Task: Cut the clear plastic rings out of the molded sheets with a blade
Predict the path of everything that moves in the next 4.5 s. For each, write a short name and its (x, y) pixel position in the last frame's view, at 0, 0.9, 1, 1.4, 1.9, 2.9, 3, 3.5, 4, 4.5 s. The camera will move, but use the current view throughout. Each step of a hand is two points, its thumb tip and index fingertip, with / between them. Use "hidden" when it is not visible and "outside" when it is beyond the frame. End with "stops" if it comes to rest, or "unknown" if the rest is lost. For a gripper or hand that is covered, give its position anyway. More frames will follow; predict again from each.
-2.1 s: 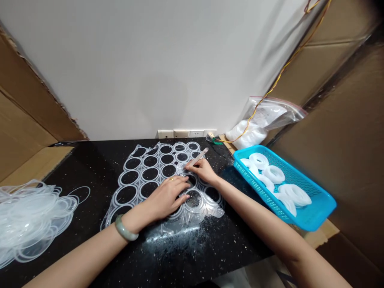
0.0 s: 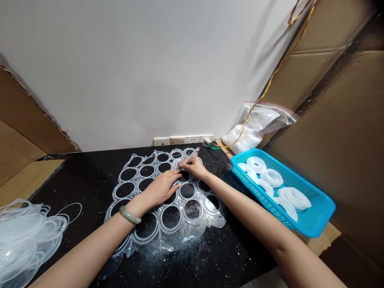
flat metal blade: (191, 157) (186, 143) (185, 146) (185, 148) (185, 149) (182, 151) (180, 152) (178, 150) (179, 146) (184, 145)
left hand: (179, 185)/(182, 176) (180, 179)/(182, 173) (179, 175)/(181, 169) (177, 173)/(179, 165) (177, 173)/(179, 165) (177, 171)/(179, 164) (177, 171)/(179, 164) (178, 172)/(179, 164) (176, 167)/(177, 160) (179, 153)/(176, 154)
right hand: (179, 165)/(179, 166) (180, 146)/(179, 147) (178, 151)/(177, 152) (176, 155)/(175, 156) (176, 155)/(175, 156) (175, 156)/(174, 157) (175, 156)/(174, 157) (175, 153)/(174, 155) (178, 152)/(175, 152) (179, 148)/(178, 148)

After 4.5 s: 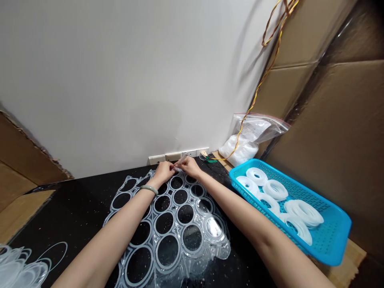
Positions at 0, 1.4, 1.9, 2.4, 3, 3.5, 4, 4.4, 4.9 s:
flat metal blade: (180, 162) (174, 169) (175, 170) (175, 169) (176, 169) (207, 163) (232, 217) (232, 217) (233, 233)
left hand: (176, 171)/(173, 172) (163, 171)/(159, 177) (163, 172)/(159, 178) (168, 190)/(170, 189) (155, 206)/(155, 210) unknown
right hand: (176, 166)/(174, 166) (172, 168)/(168, 167) (171, 169)/(168, 166) (173, 168)/(170, 166) (173, 167)/(170, 165) (194, 167)/(189, 170) (219, 234)/(217, 232) (219, 233)/(217, 234) (221, 238)/(217, 241)

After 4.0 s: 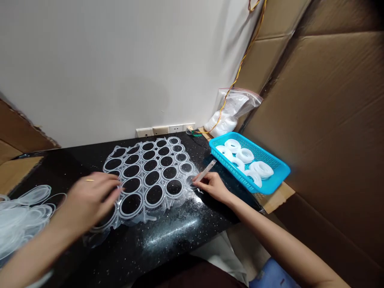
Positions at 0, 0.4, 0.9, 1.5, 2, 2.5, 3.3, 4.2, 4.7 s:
flat metal blade: (205, 172) (205, 172) (204, 181) (209, 142) (198, 160) (198, 160) (196, 139) (191, 150) (185, 155)
left hand: (120, 194)/(123, 189) (192, 209)/(199, 196) (193, 210)/(197, 197) (195, 217)/(198, 201) (191, 192)/(193, 181) (190, 194)/(194, 182) (193, 203)/(194, 185) (184, 177)/(185, 169) (186, 181)/(185, 169)
right hand: (194, 183)/(193, 183) (194, 183)/(193, 184) (194, 185)/(191, 187) (201, 143)/(198, 144) (187, 169)/(187, 171) (187, 169)/(187, 172) (196, 139)/(191, 137) (180, 157)/(180, 159) (182, 156)/(179, 158)

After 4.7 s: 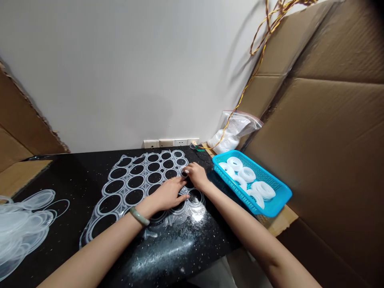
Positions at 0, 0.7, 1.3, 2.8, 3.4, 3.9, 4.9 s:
flat metal blade: (188, 169) (188, 156) (186, 158) (183, 149) (192, 143) (186, 145) (202, 178)
left hand: (190, 196)/(188, 183) (182, 179)/(184, 172) (184, 180)/(184, 173) (177, 166)/(180, 162) (177, 168)/(180, 163) (170, 160)/(170, 150) outside
right hand: (186, 170)/(182, 171) (180, 162)/(179, 163) (180, 163)/(178, 164) (176, 154)/(175, 155) (192, 142)/(187, 142) (172, 148)/(169, 152) (184, 178)/(183, 177)

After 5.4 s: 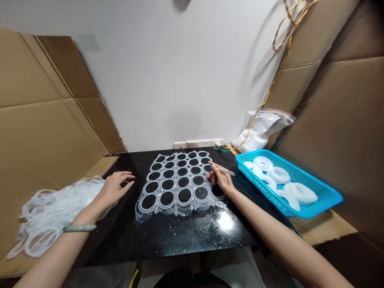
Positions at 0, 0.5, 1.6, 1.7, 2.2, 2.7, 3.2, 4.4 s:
clear molded plastic ring sheet: (182, 182) (182, 183) (167, 117) (166, 117) (182, 178) (183, 180) (184, 181) (179, 177)
flat metal blade: (223, 170) (213, 153) (208, 94) (210, 99) (229, 199) (232, 179) (245, 199) (158, 188)
left hand: (134, 182)/(134, 179) (161, 155)/(157, 155) (123, 91)/(122, 95) (121, 95)/(120, 99) (136, 212)/(136, 215) (153, 234)/(160, 205) (145, 240)/(152, 223) (152, 222)/(156, 207)
right hand: (213, 164)/(207, 162) (207, 153)/(206, 152) (212, 92)/(211, 87) (214, 97)/(212, 91) (226, 190)/(226, 188) (216, 180)/(214, 185) (228, 199)/(224, 202) (148, 195)/(147, 198)

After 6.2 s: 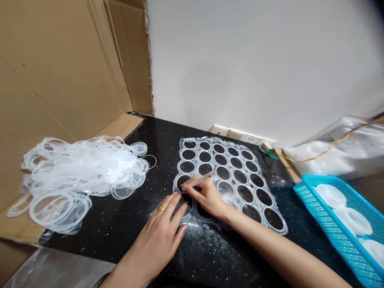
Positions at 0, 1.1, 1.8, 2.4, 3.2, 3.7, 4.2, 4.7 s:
flat metal blade: (200, 180) (199, 188) (219, 171) (205, 172) (202, 160) (202, 163) (202, 163) (196, 171)
left hand: (183, 224)/(188, 206) (184, 223)/(189, 205) (181, 201)/(187, 194) (185, 173)/(186, 176) (177, 178)/(185, 180) (180, 184)/(187, 184) stops
right hand: (184, 186)/(183, 195) (190, 179)/(186, 177) (202, 175)/(200, 183) (193, 182)/(187, 185) (191, 165)/(189, 168) (189, 168)/(187, 171) (189, 167)/(187, 171) (187, 173)/(184, 174)

